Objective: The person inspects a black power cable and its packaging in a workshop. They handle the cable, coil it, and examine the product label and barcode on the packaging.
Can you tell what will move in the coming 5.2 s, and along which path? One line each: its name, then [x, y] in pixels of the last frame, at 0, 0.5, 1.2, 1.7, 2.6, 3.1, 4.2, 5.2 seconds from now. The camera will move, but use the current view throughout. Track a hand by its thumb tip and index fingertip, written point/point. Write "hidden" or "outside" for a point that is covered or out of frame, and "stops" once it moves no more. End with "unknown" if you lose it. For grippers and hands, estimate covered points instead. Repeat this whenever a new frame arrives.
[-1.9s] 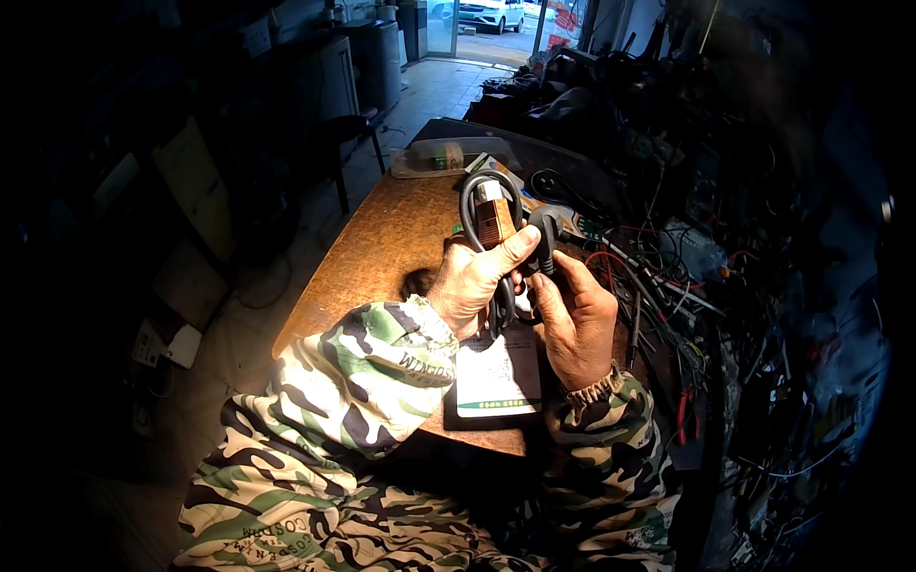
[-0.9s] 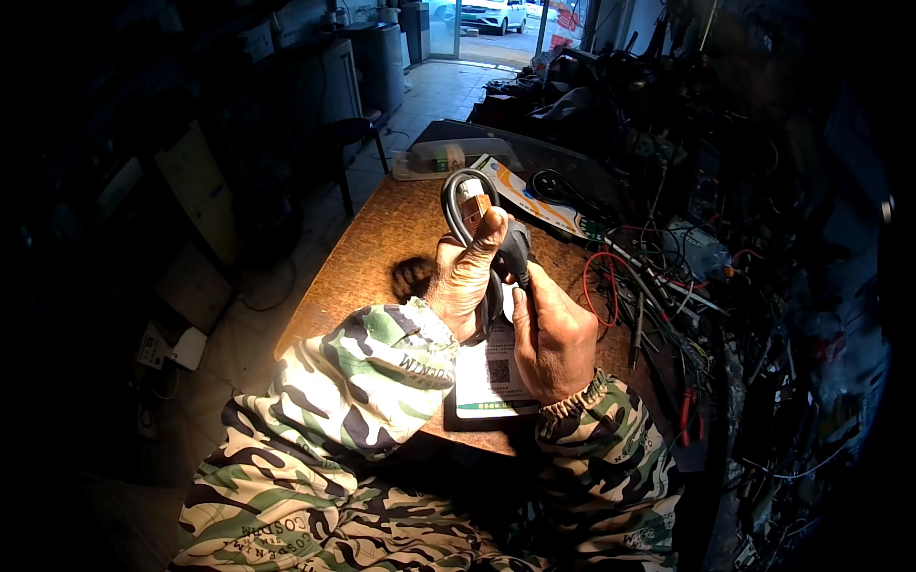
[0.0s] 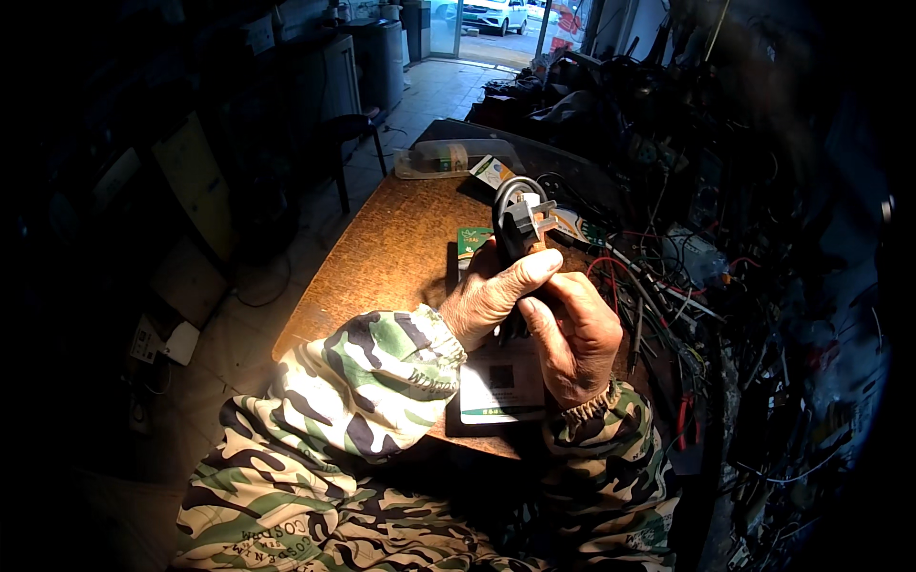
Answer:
coiled black power cable: [521, 243] [541, 245] [608, 270] [628, 389] [590, 410] [577, 384] [558, 380] [553, 370]
green and white card blister pack: [499, 347] [499, 347] [499, 347] [509, 342] [516, 340] [544, 341] [557, 332] [558, 330]
left hand: [549, 258]/[550, 256] [545, 236]/[570, 226] [559, 330]/[577, 262] [479, 414]/[515, 334] [501, 357]/[496, 342] [558, 288]/[553, 293] [533, 302]/[539, 277] [539, 282]/[543, 285]
right hand: [521, 303]/[535, 272] [520, 296]/[567, 244] [588, 302]/[590, 288] [602, 420]/[602, 400] [568, 445]/[568, 418] [571, 415]/[593, 398] [557, 393]/[569, 355] [575, 422]/[571, 387]

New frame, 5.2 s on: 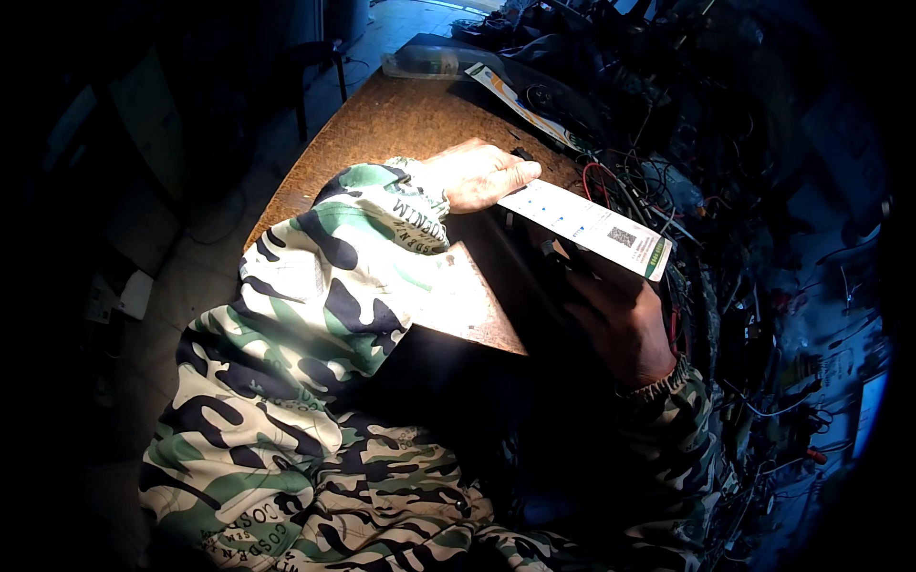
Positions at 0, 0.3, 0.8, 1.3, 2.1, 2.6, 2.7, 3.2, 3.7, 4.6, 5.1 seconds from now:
coiled black power cable: [555, 257] [556, 256] [545, 230] [543, 231] [542, 231] [534, 223] [532, 221] [537, 227] [553, 236] [549, 243] [535, 236]
green and white card blister pack: [561, 214] [566, 210] [579, 206] [580, 202] [585, 202] [578, 195] [576, 192] [568, 201] [577, 210] [568, 211] [555, 206]
left hand: [538, 169]/[531, 182] [539, 166]/[532, 184] [553, 163]/[534, 184] [552, 159]/[530, 185] [555, 161]/[535, 185] [549, 156]/[532, 179] [544, 152]/[527, 184] [544, 157]/[525, 182] [555, 157]/[529, 191] [546, 158]/[521, 187] [504, 221]/[529, 171]
right hand: [580, 314]/[577, 273] [569, 306]/[571, 255] [547, 246]/[563, 208] [577, 241]/[589, 209] [561, 238]/[574, 209] [550, 241]/[573, 204] [552, 228]/[564, 206] [556, 221]/[563, 209] [561, 241]/[571, 216] [551, 257]/[557, 221] [555, 232]/[559, 210]

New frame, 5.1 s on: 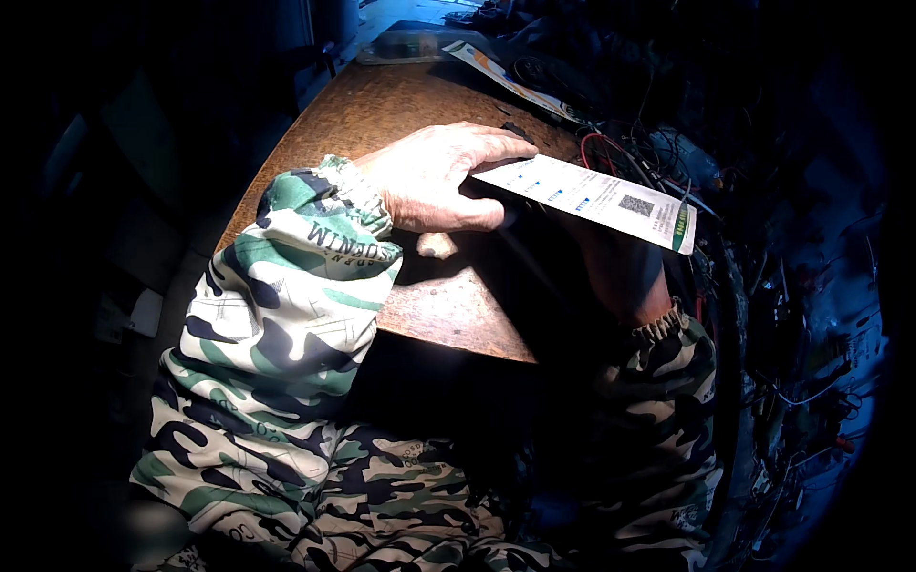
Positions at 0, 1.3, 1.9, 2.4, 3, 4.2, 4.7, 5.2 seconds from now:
coiled black power cable: [544, 226] [565, 225] [554, 217] [551, 213] [555, 211] [592, 251] [597, 248] [599, 248]
green and white card blister pack: [564, 190] [584, 198] [579, 188] [580, 184] [580, 182] [576, 194] stops
left hand: [503, 210]/[532, 151] [497, 190]/[539, 154] [499, 191]/[540, 152] [499, 195]/[537, 147] [502, 202]/[540, 149] [490, 204]/[534, 148] stops
right hand: [566, 220]/[569, 194] [586, 240]/[595, 212] [570, 258]/[580, 236] [565, 244]/[571, 231] [572, 216]/[578, 190] [606, 293]/[602, 245] [606, 293]/[607, 242] [606, 284]/[620, 231]

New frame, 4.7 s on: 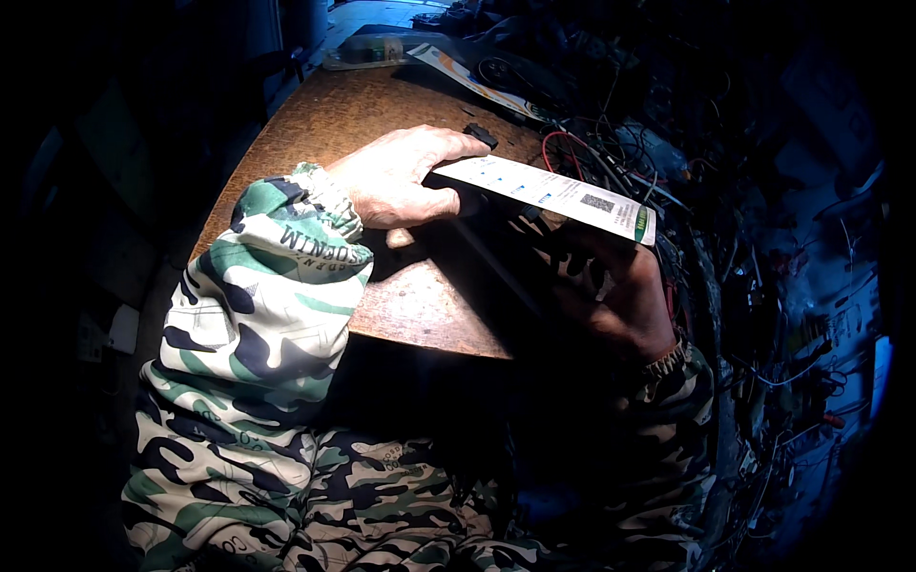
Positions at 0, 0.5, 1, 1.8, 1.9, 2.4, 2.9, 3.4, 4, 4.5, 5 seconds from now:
coiled black power cable: [551, 243] [553, 242] [547, 255] [523, 240] [521, 243] [506, 259] [515, 274] hidden hidden hidden hidden
green and white card blister pack: [527, 186] [531, 187] [523, 199] [526, 198] [527, 201] [521, 225] [518, 227] [512, 222] [472, 218] stops
left hand: [440, 204]/[485, 146] [447, 203]/[491, 148] [445, 205]/[487, 151] [444, 209]/[492, 164] [444, 209]/[493, 165] [445, 208]/[500, 173] [454, 219]/[498, 178] unknown
right hand: [563, 286]/[561, 236] [563, 277]/[573, 224] [569, 277]/[574, 250] [539, 265]/[536, 226] [534, 258]/[530, 224] [522, 290]/[527, 291] [583, 300]/[612, 239] [535, 299]/[549, 242] [517, 322]/[519, 249] [516, 337]/[520, 264] [527, 340]/[521, 253]

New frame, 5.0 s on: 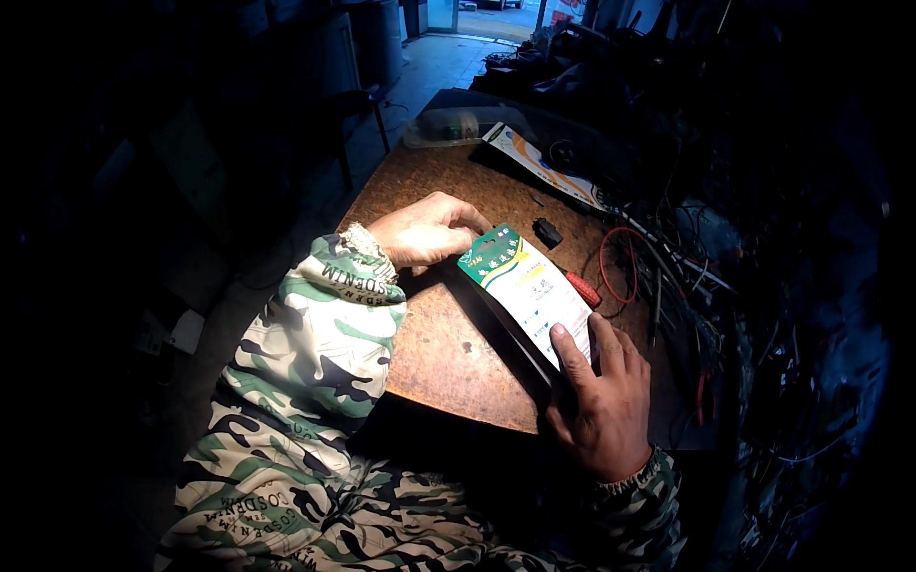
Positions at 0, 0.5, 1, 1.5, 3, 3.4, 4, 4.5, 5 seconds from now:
coiled black power cable: hidden hidden hidden hidden [395, 513] [401, 518] [399, 532] [409, 535] [411, 535]
green and white card blister pack: [528, 295] [541, 296] [542, 288] [540, 268] [408, 482] [406, 499] [423, 488] [449, 491] [456, 504]
left hand: [473, 251]/[483, 233] [488, 277]/[526, 234] [508, 251]/[477, 221] [550, 259]/[549, 239] [363, 443]/[410, 438] [375, 462]/[401, 451] [384, 493]/[408, 468] [375, 486]/[418, 490] [380, 482]/[421, 479]
right hand: [558, 403]/[560, 328] [580, 379]/[580, 308] [555, 384]/[562, 312] [548, 364]/[549, 321] [445, 509]/[453, 483] [464, 537]/[455, 496] [448, 528]/[440, 496] [403, 515]/[407, 477] [399, 510]/[420, 484]

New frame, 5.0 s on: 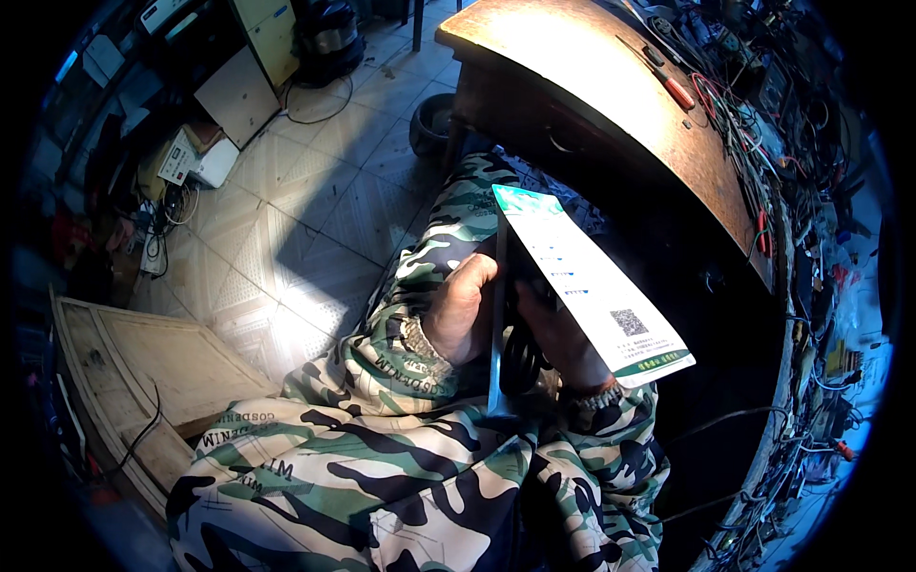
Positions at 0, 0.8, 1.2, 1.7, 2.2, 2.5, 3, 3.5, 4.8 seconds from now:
coiled black power cable: [521, 332] [521, 295] [513, 278] [519, 260] [523, 258] [525, 251] [518, 245] hidden hidden
green and white card blister pack: [580, 283] [564, 267] [562, 265] [566, 268] [570, 273] [578, 266] [573, 274] [554, 282] [506, 271]
left hand: [494, 260]/[536, 259] [486, 245]/[522, 237] [484, 245]/[520, 236] [493, 257]/[525, 246] [494, 264]/[520, 256] [498, 261]/[529, 259] [489, 259]/[523, 261] [487, 257]/[525, 252] [496, 249]/[515, 237]
right hand: [513, 295]/[543, 258] [509, 307]/[537, 272] [519, 305]/[527, 296] [522, 298]/[517, 273] [517, 294]/[517, 279] [521, 292]/[517, 251] [513, 284]/[515, 250] [518, 308]/[516, 274] [517, 310]/[529, 274]

